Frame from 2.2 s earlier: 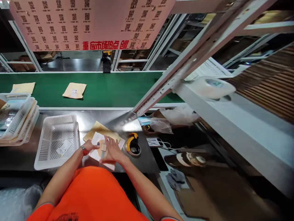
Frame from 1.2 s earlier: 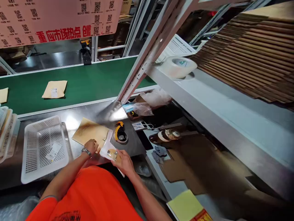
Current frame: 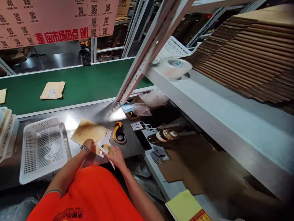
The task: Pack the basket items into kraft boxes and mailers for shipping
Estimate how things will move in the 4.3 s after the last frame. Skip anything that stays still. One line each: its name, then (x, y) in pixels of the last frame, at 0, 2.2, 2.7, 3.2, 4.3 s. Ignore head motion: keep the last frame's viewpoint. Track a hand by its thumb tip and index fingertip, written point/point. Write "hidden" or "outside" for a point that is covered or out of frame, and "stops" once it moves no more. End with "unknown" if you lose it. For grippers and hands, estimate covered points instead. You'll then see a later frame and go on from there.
flat white and yellow packet: (105, 148) (89, 150) (88, 148) (87, 145) (91, 149)
right hand: (105, 153)/(108, 145) (95, 161)/(97, 157) (96, 148)/(96, 149) (97, 146)/(96, 147) unknown

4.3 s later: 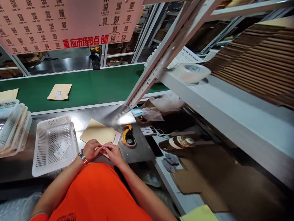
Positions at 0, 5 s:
kraft padded mailer: (99, 134) (90, 135)
left hand: (101, 147)/(102, 148) (99, 144)/(97, 135)

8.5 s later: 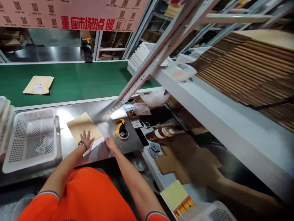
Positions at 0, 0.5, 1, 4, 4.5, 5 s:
white shipping label: (44, 145) (44, 145) (44, 145) (74, 144) (90, 136) (103, 138)
left hand: (90, 143)/(94, 138) (90, 146)/(94, 140) (90, 148)/(91, 138) (72, 146)/(72, 145) (94, 141)/(92, 142) (105, 143)/(104, 142)

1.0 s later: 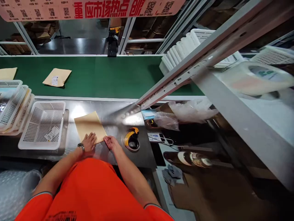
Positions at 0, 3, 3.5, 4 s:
white shipping label: (52, 134) (75, 141) (90, 137) (104, 143)
left hand: (93, 146)/(96, 138) (74, 141)/(74, 140) (95, 143)/(94, 143) (107, 148)/(106, 146)

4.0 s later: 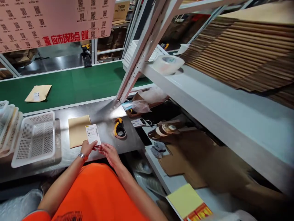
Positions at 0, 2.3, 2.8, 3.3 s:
white shipping label: (93, 135) (105, 150) (91, 142) (81, 136)
left hand: (98, 141)/(98, 140) (99, 153)/(101, 154) (73, 151)/(74, 153) unknown
right hand: (101, 144)/(100, 145) (99, 151)/(98, 153) unknown

